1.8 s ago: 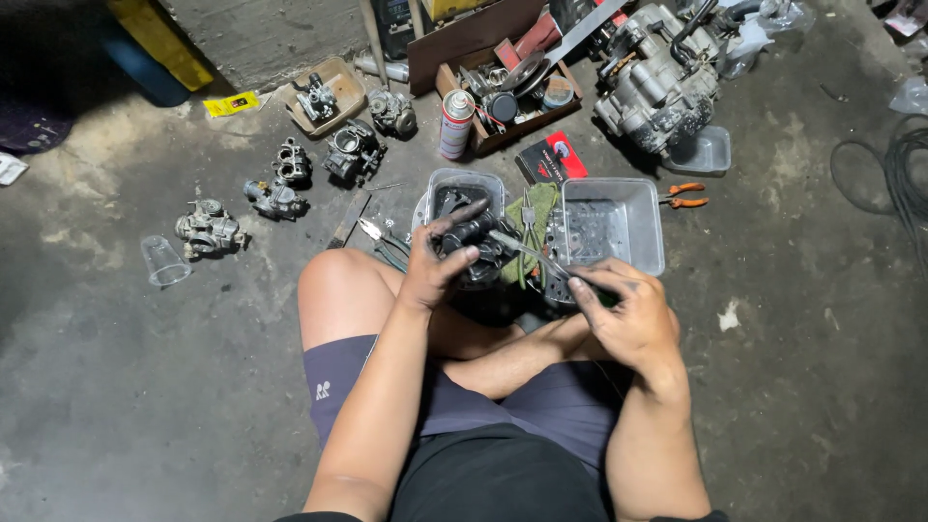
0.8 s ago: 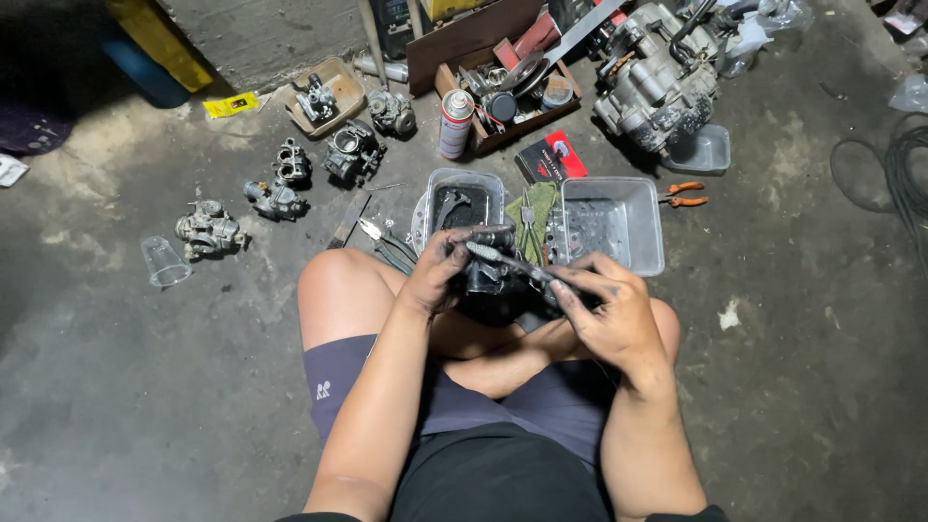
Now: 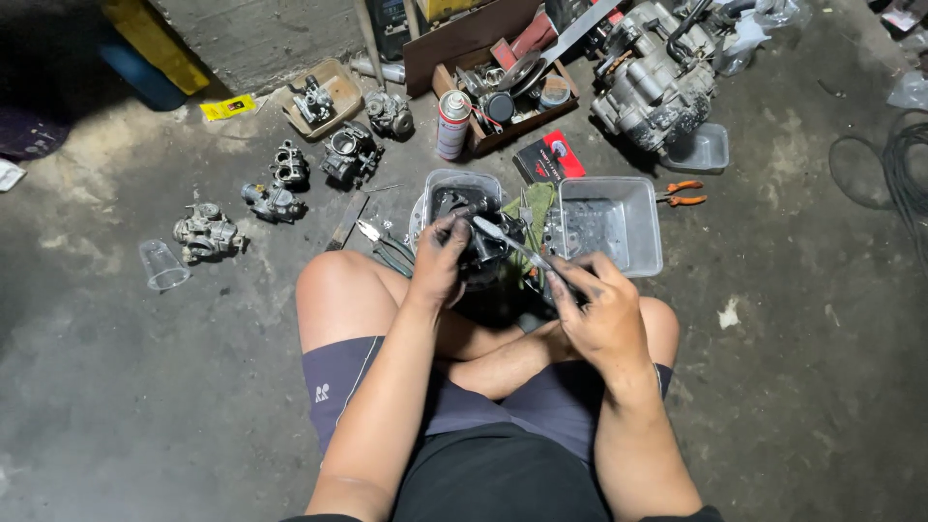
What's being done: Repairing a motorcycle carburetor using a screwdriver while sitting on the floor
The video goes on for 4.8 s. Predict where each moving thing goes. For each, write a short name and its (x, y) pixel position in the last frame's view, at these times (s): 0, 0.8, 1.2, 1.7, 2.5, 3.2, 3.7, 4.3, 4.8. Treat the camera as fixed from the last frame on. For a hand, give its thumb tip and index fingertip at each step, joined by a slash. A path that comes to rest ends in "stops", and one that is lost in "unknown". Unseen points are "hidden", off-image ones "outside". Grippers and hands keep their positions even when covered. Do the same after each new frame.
left hand: (460, 220)/(467, 218) (443, 211)/(463, 219) (437, 199)/(465, 209) (442, 193)/(477, 199) (441, 194)/(483, 205) (440, 201)/(482, 209) (445, 198)/(483, 208) (462, 204)/(499, 214) (436, 200)/(474, 202)

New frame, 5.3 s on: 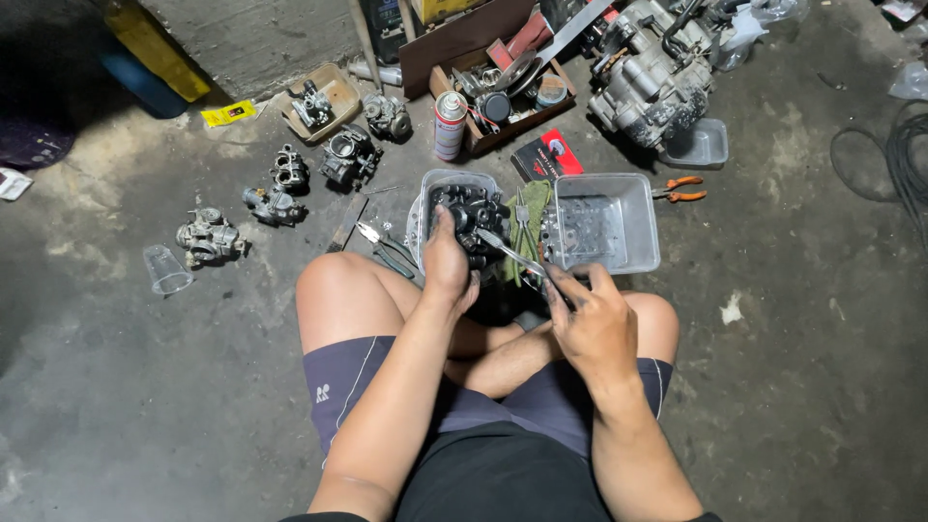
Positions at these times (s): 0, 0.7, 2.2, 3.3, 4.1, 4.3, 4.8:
black carburetor body: (476, 231) (478, 229) (488, 226) (494, 232) (486, 227) stops
left hand: (441, 201)/(465, 202) (434, 207)/(463, 207) (452, 201)/(495, 206) (465, 206)/(502, 214) (457, 204)/(497, 210) (463, 211)/(499, 213) (454, 209)/(496, 215)
right hand: (551, 285)/(546, 271) (541, 289)/(535, 280) (540, 285)/(532, 272) (530, 277)/(522, 263) (536, 281)/(528, 269) (530, 278)/(522, 265) (538, 284)/(533, 273)

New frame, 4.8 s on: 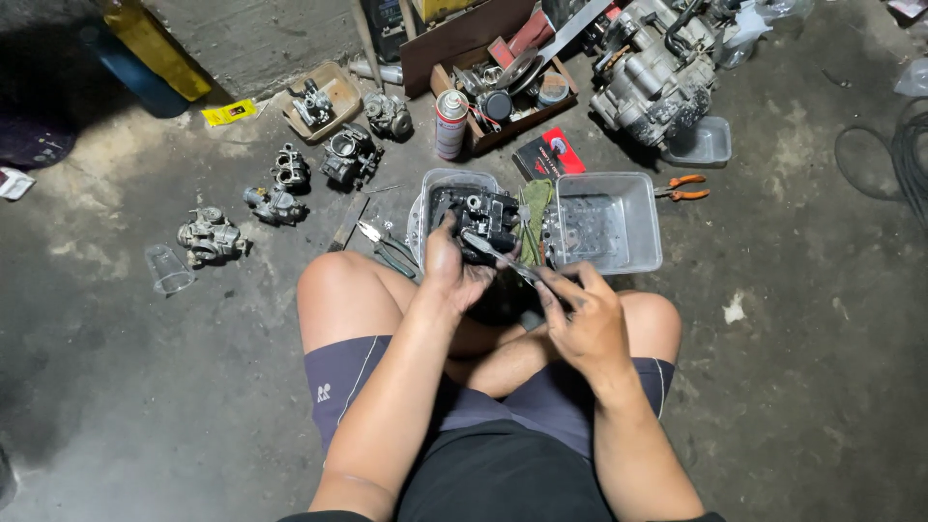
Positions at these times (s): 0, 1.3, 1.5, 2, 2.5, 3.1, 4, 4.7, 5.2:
black carburetor body: (486, 226) (486, 235) (473, 236) (480, 234) (445, 215) (450, 213) (464, 218) (465, 217) (473, 221)
gray toothbrush: (516, 267) (515, 249) (523, 240) (520, 217) (528, 222) (499, 244) (510, 226) (516, 240) (522, 233)
left hand: (455, 208)/(497, 214) (453, 215)/(491, 220) (449, 210)/(480, 217) (502, 235)/(478, 214) (460, 199)/(451, 204) (473, 208)/(457, 211) (493, 222)/(472, 212) (494, 221)/(475, 208) (505, 227)/(481, 211)
right hand: (539, 283)/(534, 272) (534, 268)/(532, 258) (544, 262)/(542, 250) (532, 246)/(531, 234) (542, 250)/(540, 237) (503, 261)/(504, 246) (531, 259)/(521, 233) (542, 272)/(529, 249) (546, 265)/(533, 240)

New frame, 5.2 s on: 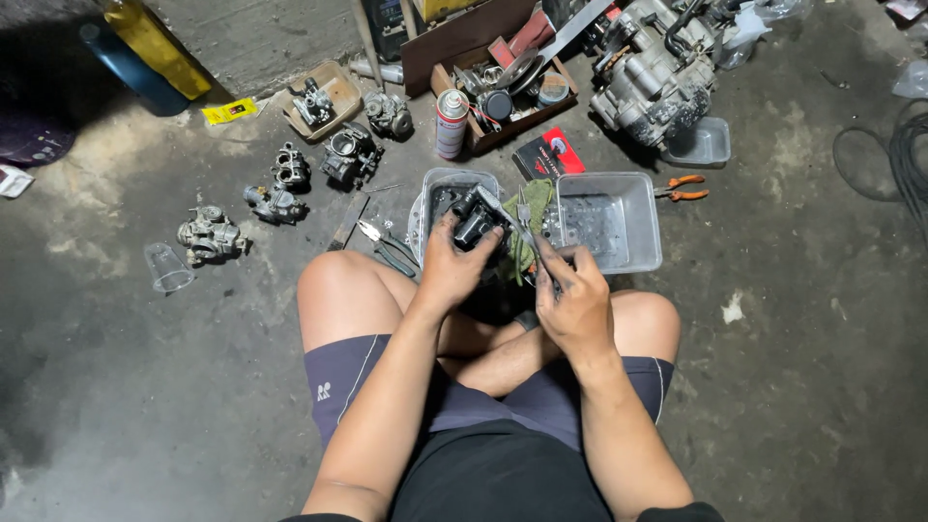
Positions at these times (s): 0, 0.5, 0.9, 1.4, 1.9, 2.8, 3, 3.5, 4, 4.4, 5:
black carburetor body: (474, 220) (472, 220) (470, 224) (466, 220) (468, 218) (480, 240) (476, 241) (479, 245) (484, 248) stops
gray toothbrush: (523, 232) (537, 244) (543, 246) (542, 243) (547, 243) (546, 240) (557, 235) (553, 243) (541, 240) stops
left hand: (506, 226)/(482, 211) (499, 231)/(469, 210) (499, 236)/(468, 203) (493, 237)/(467, 206) (481, 229)/(458, 199) (482, 218)/(476, 217) (475, 216)/(473, 221) (467, 223)/(465, 235) (480, 230)/(478, 224) (497, 235)/(479, 210) (504, 240)/(484, 208)
right hand: (547, 264)/(535, 239) (567, 275)/(553, 252) (578, 277)/(564, 256) (577, 274)/(562, 252) (581, 271)/(567, 250) (579, 268)/(563, 248) (587, 264)/(573, 243) (580, 269)/(567, 248) (570, 273)/(557, 251) (575, 273)/(561, 250) (570, 267)/(559, 245)

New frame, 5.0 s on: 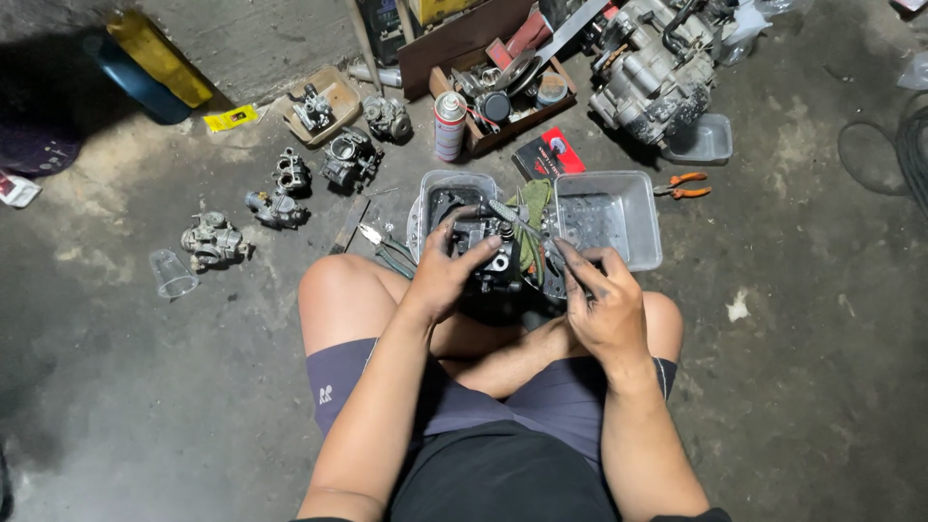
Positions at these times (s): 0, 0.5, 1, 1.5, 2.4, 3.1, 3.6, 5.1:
black carburetor body: (487, 249) (486, 243) (482, 240) (483, 244) (482, 266) (464, 260) (463, 264) (475, 263)
gray toothbrush: (539, 236) (556, 235) (559, 234) (546, 237) (540, 254) (544, 249) (528, 263) (536, 256)
left hand: (501, 241)/(481, 210) (503, 250)/(483, 214) (501, 249)/(479, 208) (510, 258)/(487, 213) (462, 232)/(485, 226) (441, 218)/(493, 232) (448, 233)/(500, 226) (454, 221)/(524, 220)
right hand: (567, 266)/(555, 245) (581, 269)/(570, 247) (586, 268)/(574, 244) (574, 271)/(561, 248) (570, 279)/(555, 258) (573, 274)/(561, 254) (555, 290)/(539, 270) (567, 282)/(554, 260)

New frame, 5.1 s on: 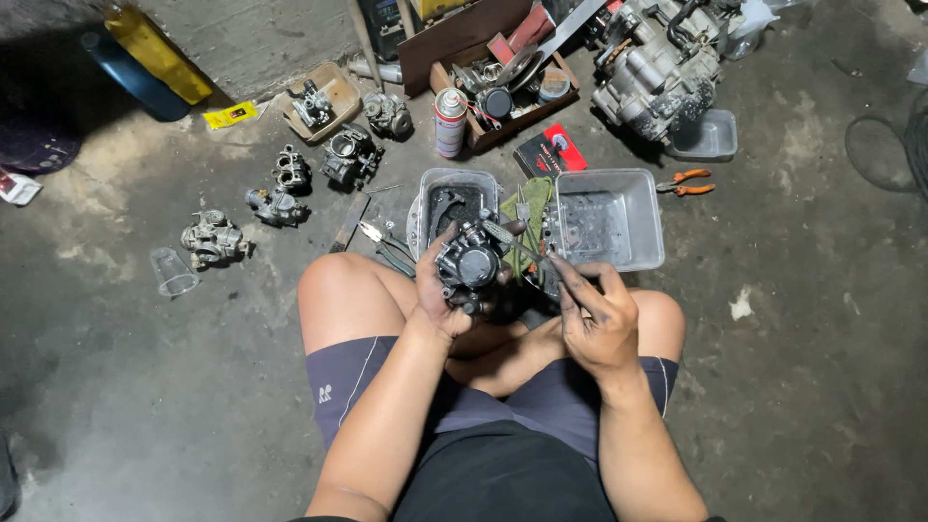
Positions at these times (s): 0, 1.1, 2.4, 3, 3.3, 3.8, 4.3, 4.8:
black carburetor body: (473, 262) (490, 268) (483, 261) (480, 259) (478, 249) (481, 243) (490, 249) (483, 235)
gray toothbrush: (535, 255) (525, 255) (556, 233) (540, 248) (550, 265) (545, 273) (533, 254) (529, 261)
left hand: (452, 221)/(523, 219) (471, 235)/(502, 241) (465, 225)/(497, 232) (470, 217)/(506, 232) (447, 207)/(477, 213) (460, 218)/(469, 214) (464, 206)/(476, 213) (455, 205)/(470, 199)
right hand: (566, 282)/(553, 260) (559, 277)/(542, 258) (583, 266)/(571, 243) (569, 276)/(556, 256) (577, 286)/(564, 266) (584, 299)/(572, 284) (568, 286)/(552, 264) (561, 291)/(545, 271)

